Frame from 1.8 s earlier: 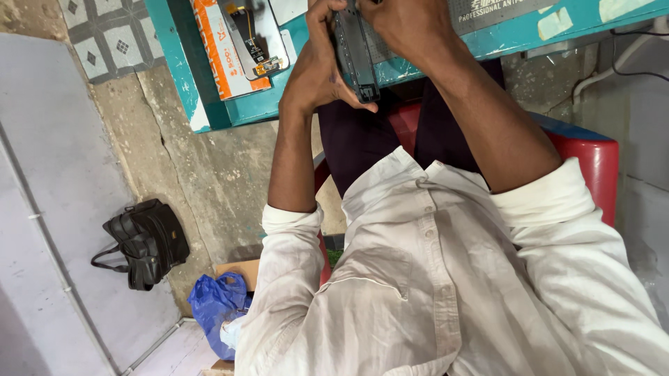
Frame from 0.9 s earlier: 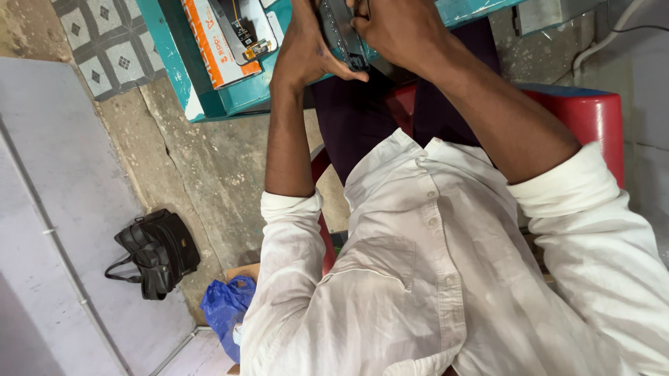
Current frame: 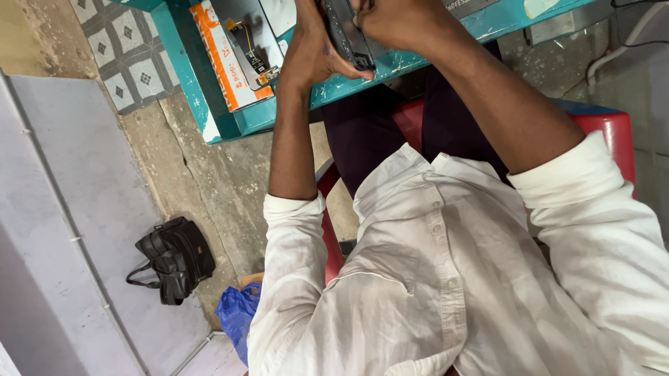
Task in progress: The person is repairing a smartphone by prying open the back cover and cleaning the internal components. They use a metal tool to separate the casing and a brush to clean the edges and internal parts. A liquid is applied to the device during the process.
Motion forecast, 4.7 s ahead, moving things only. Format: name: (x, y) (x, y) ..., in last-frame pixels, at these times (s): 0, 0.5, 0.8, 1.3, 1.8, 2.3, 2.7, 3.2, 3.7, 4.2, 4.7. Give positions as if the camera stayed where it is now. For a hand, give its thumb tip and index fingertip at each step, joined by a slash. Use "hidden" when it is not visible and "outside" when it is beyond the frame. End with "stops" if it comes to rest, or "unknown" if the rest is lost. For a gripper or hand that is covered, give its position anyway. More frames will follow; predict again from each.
disassembled black smartphone chassis: (344, 21) (342, 21) (343, 26) (339, 26) (336, 32) (341, 36) (342, 35) (345, 35) (341, 27) (348, 34) (351, 42)
metal tweezers: hidden hidden hidden hidden (380, 32) (384, 55) (390, 43) (396, 35) (401, 2) (407, 5) (416, 2)
left hand: (372, 80)/outside (366, 81)/outside (364, 81)/(322, 0) (365, 78)/(326, 7) (359, 75)/(326, 14) (360, 78)/(324, 14) (363, 83)/(316, 5) (365, 74)/(325, 13) (367, 76)/outside (370, 77)/(313, 1) (364, 84)/(328, 16)

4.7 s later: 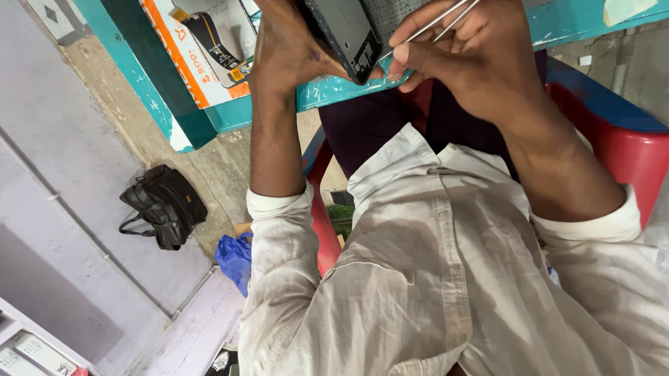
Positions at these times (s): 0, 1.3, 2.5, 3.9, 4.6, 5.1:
disassembled black smartphone chassis: (340, 21) (338, 21) (340, 18) (261, 179) (251, 223) (235, 196)
metal tweezers: (439, 25) (378, 52) hidden (326, 80) stops
green and black toothbrush: hidden hidden hidden hidden (407, 15) (418, 171)
left hand: (358, 76)/outside (356, 76)/outside (369, 76)/outside (319, 260)/(194, 183) (304, 294)/(185, 244) (287, 279)/(180, 199)

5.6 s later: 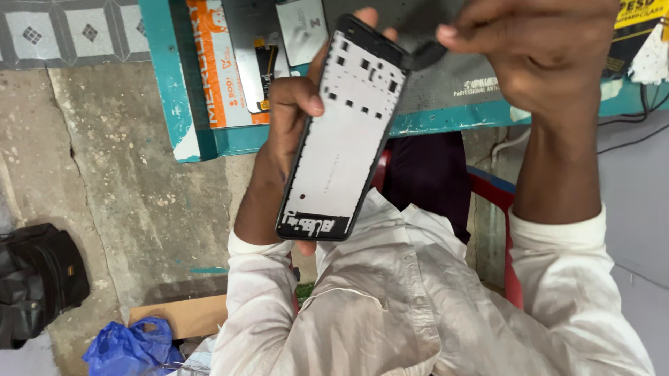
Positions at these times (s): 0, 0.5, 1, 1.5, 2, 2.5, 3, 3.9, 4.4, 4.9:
disassembled black smartphone chassis: (344, 131) (349, 131) (359, 116) (359, 90) (356, 90) (373, 92) (338, 98) (377, 84) (381, 76) (388, 83)
green and black toothbrush: (491, 26) (503, 39) (485, 66) (466, 164) (440, 168) (451, 163) (475, 133) (514, 143) (505, 145) (488, 149)
left hand: (319, 229)/(332, 110) (313, 228)/(331, 111) (355, 213)/(335, 85) (370, 194)/(328, 71) (376, 186)/(318, 69) (391, 176)/(338, 75) (390, 168)/(317, 108) (324, 105)/(249, 42) (325, 90)/(262, 26) (335, 86)/(314, 30)
right hand: (488, 36)/(452, 31) (475, 50)/(451, 57) (444, 70)/(431, 75) (436, 161)/(434, 165) (396, 179)/(400, 176) (401, 178)/(402, 173) (444, 137)/(446, 113) (489, 134)/(481, 119) (484, 136)/(476, 123) (470, 139)/(462, 125)

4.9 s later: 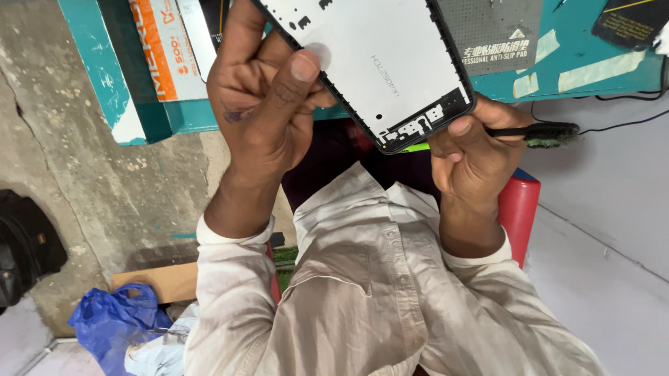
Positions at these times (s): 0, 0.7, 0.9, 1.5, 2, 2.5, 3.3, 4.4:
disassembled black smartphone chassis: (371, 50) (385, 55) (389, 52) (317, 68) (322, 71) (344, 71) (352, 65) (340, 71)
green and black toothbrush: (487, 135) (464, 132) (468, 131) (441, 154) (428, 151) (429, 139) (427, 134) (431, 140)
left hand: (301, 57)/outside (304, 48)/(297, 81) (304, 41)/(306, 51) (182, 79)/(342, 22) (197, 54)/(356, 36) (303, 66)/(312, 18) (312, 70)/(328, 37) (266, 56)/(313, 28)
right hand: (468, 122)/(459, 103) (463, 108)/(444, 99) (456, 112)/(449, 97) (377, 140)/(383, 146) (416, 124)/(408, 100) (405, 108)/(401, 118) (408, 100)/(403, 115) (427, 112)/(404, 116)

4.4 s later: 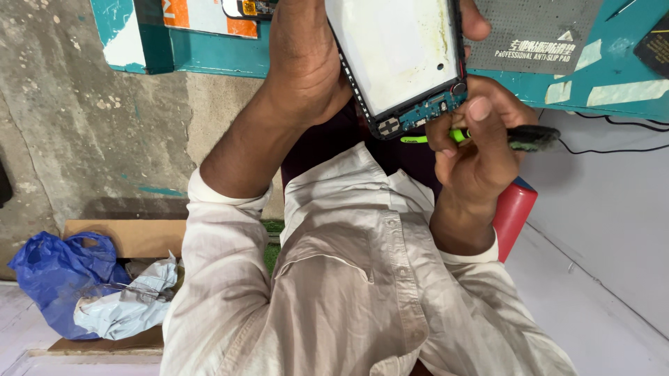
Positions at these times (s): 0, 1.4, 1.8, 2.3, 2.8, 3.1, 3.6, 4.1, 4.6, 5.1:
disassembled black smartphone chassis: (393, 40) (494, 15) (503, 16) (501, 8) (498, 14) (500, 16) (491, 18) (457, 2) outside outside
green and black toothbrush: (474, 136) (482, 142) (485, 143) (484, 144) (482, 140) (484, 140) (482, 149) (492, 145) (498, 134) (498, 120)
left hand: (313, 2)/outside (451, 69)/(491, 12) (479, 90)/(497, 12) (481, 79)/outside (481, 81)/outside (483, 85)/outside (480, 73)/(514, 4) (469, 48)/outside (498, 69)/(503, 9) (494, 34)/(482, 3)
right hand: (480, 105)/(448, 105) (497, 110)/(483, 130) (497, 114)/(476, 125) (499, 115)/(478, 111) (496, 105)/(480, 125) (496, 105)/(482, 114) (491, 118)/(475, 118) (487, 110)/(472, 101) (478, 96)/(480, 84) (470, 83)/(472, 68)

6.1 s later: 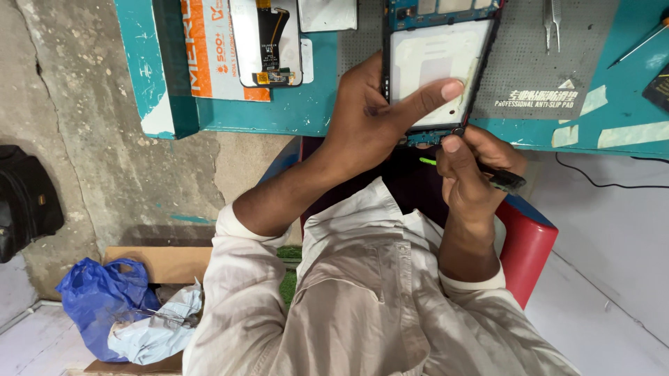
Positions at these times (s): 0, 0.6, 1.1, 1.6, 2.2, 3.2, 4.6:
disassembled black smartphone chassis: (438, 54) (424, 58) (441, 69) (411, 73) (412, 86) (439, 105) (446, 119)
green and black toothbrush: (470, 170) (464, 165) (482, 158) (425, 186) (506, 155) (611, 39) (595, 44)
left hand: (450, 96)/(444, 67) (446, 86)/(433, 69) (428, 81)/(445, 65) (410, 103)/(422, 72) (424, 106)/(419, 85) (437, 133)/(439, 107) (438, 145)/(439, 120)
right hand: (450, 137)/(443, 129) (450, 132)/(445, 129) (471, 128)/(462, 128) (432, 156)/(402, 166) (496, 161)/(523, 130) (535, 42)/(583, 4) (543, 67)/(571, 15)

